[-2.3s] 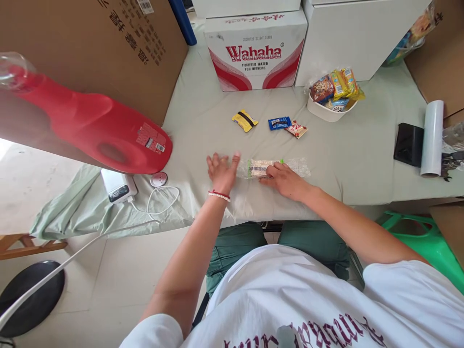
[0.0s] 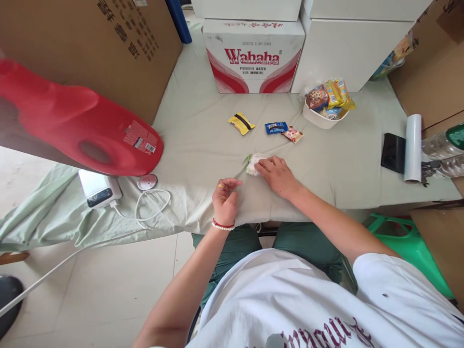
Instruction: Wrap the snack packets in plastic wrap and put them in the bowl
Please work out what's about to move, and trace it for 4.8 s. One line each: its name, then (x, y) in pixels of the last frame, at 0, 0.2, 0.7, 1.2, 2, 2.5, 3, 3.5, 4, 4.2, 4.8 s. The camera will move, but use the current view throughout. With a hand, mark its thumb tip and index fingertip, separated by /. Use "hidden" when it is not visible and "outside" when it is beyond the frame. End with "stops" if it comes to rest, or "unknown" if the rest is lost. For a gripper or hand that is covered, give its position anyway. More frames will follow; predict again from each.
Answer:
green and cream snack packet: (260, 163) (264, 158) (272, 183) (361, 77) (328, 90) stops
clear plastic wrap sheet: (260, 164) (264, 159) (272, 184) (361, 78) (328, 90) stops
clear plastic wrap sheet: hidden hidden hidden hidden hidden (307, 86) (296, 103) (278, 132) (283, 164) (276, 178) (288, 166)
left hand: (238, 189)/(235, 183) (239, 184)/(238, 180) (273, 182)/(266, 177) (230, 200)/(231, 187) (228, 199)/(230, 184) (228, 200)/(230, 183) (228, 200)/(229, 185) (223, 179)/(235, 185) (257, 158)/(250, 167) (251, 156)/(244, 167) (253, 159)/(260, 170)
right hand: (263, 173)/(253, 167) (269, 161)/(263, 154) (274, 187)/(274, 167) (366, 76)/(369, 60) (338, 86)/(334, 89) (312, 61)/(315, 68) unknown

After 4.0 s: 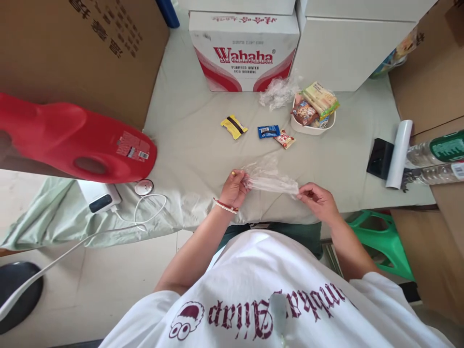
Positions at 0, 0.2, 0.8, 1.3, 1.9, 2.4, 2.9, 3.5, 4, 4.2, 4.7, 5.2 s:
clear plastic wrap sheet: (270, 180) (263, 192) (272, 183) (263, 188) (268, 195) (264, 177) (259, 175) (263, 182) (261, 186) stops
left hand: (248, 168)/(241, 175) (242, 167)/(236, 176) (242, 172)/(250, 178) (247, 176)/(239, 179) (252, 185)/(250, 198) (232, 162)/(234, 158) (221, 168)/(219, 163) (231, 187)/(227, 172) (237, 179)/(232, 161) (240, 183)/(234, 164) (235, 190)/(232, 169) (235, 190)/(232, 169)
right hand: (297, 197)/(298, 197) (295, 199)/(292, 195) (271, 180)/(271, 179) (280, 179)/(281, 180) (291, 177)/(289, 178) (296, 170)/(291, 172) (292, 165)/(290, 170) (300, 170)/(297, 171) (296, 191)/(295, 178) (302, 185)/(297, 177) (297, 176)/(291, 170) (266, 136)/(266, 125)

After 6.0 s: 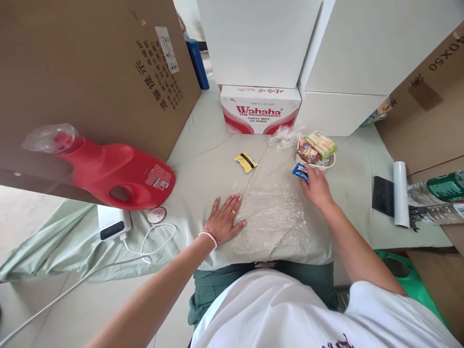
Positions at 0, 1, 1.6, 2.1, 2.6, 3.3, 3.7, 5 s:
blue snack packet: (301, 172) (268, 206) (264, 209) (266, 206) (275, 218) (262, 209) stops
red and white snack packet: hidden hidden hidden hidden (267, 208) hidden hidden (276, 214)
right hand: (300, 179)/(302, 167) (270, 213)/(266, 199) (269, 215)/(263, 201) (268, 214)/(267, 201) (280, 223)/(273, 209) (268, 214)/(262, 201) (271, 223)/(269, 203) (282, 184)/(278, 178)

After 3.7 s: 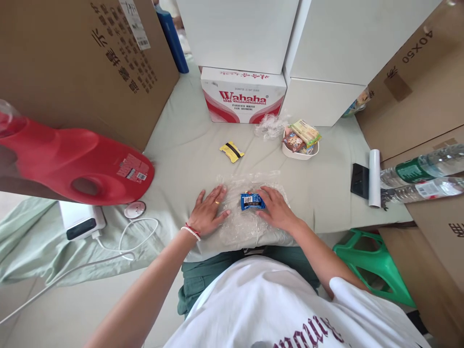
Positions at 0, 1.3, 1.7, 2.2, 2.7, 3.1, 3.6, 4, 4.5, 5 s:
blue snack packet: (252, 202) (250, 201) (252, 201) (251, 198) (248, 199) (254, 198) (252, 200) (247, 194) (242, 200) (256, 198)
red and white snack packet: hidden (262, 203) (264, 202) hidden hidden hidden hidden hidden hidden (249, 209)
clear plastic wrap sheet: (254, 212) (254, 212) (252, 193) (250, 196) (251, 200) (261, 199) (262, 204) (247, 194) (242, 201) (251, 205)
left hand: (228, 211)/(227, 189) (208, 202)/(204, 200) (243, 216)/(253, 205) (241, 212)/(249, 208) (229, 191)/(225, 190) (250, 200)/(252, 197) (255, 216)/(256, 197) (251, 211)/(256, 197) (246, 237)/(255, 226) (239, 219)/(237, 208)
right hand: (258, 212)/(255, 193) (267, 173)/(264, 168) (255, 179)/(253, 170) (251, 210)/(240, 206) (252, 211)/(241, 209) (250, 212)/(242, 210) (274, 211)/(276, 203) (253, 190)/(252, 190) (237, 205)/(241, 191) (254, 199)/(250, 192)

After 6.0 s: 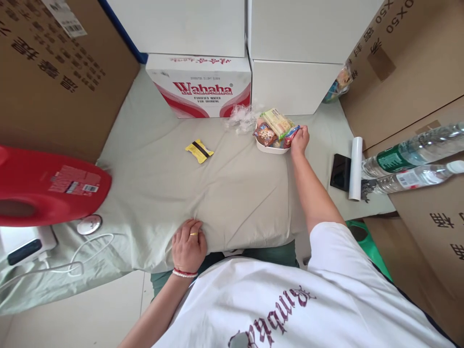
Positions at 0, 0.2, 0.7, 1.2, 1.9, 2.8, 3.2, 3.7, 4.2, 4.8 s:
clear plastic wrap sheet: (241, 119) (241, 119) (241, 119) (241, 119) (240, 118) (231, 196) (178, 236) (139, 275) (207, 216) (224, 206)
small crumpled plastic wrap piece: hidden hidden hidden hidden hidden (208, 171) (208, 171) (233, 108) (250, 108) (250, 108)
left hand: (199, 231)/(204, 222) (200, 232)/(205, 223) (201, 232)/(205, 224) (201, 233)/(207, 224) (203, 234)/(206, 225) (225, 210)/(228, 208) (173, 240)/(172, 243) (125, 267)/(130, 280) (189, 212)/(206, 208) (184, 207)/(186, 209)
right hand: (302, 128)/(294, 125) (303, 129)/(297, 124) (303, 122)/(300, 116) (262, 132)/(267, 115) (222, 132)/(229, 126) (233, 244)/(231, 250) (228, 184)/(226, 176) (233, 110)/(236, 108) (228, 206)/(215, 206) (249, 193)/(252, 197)

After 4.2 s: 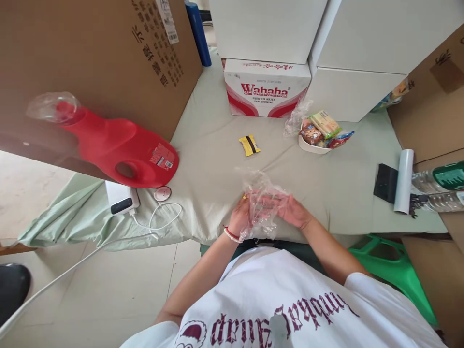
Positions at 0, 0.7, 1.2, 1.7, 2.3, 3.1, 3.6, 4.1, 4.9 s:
clear plastic wrap sheet: (261, 201) (268, 196) (274, 193) (284, 190) (315, 173) (318, 189) (268, 186) (272, 199) (273, 188)
left hand: (251, 193)/(258, 194) (240, 190)/(239, 192) (269, 183)/(272, 178) (261, 176)/(260, 182) (277, 177)/(275, 178) (333, 207)/(329, 193) (244, 202)/(238, 205) (259, 197)/(264, 197) (261, 193)/(257, 177)
right hand: (288, 193)/(268, 194) (297, 187)/(296, 191) (295, 189)/(295, 196) (320, 191)/(313, 198) (314, 192)/(308, 198) unknown

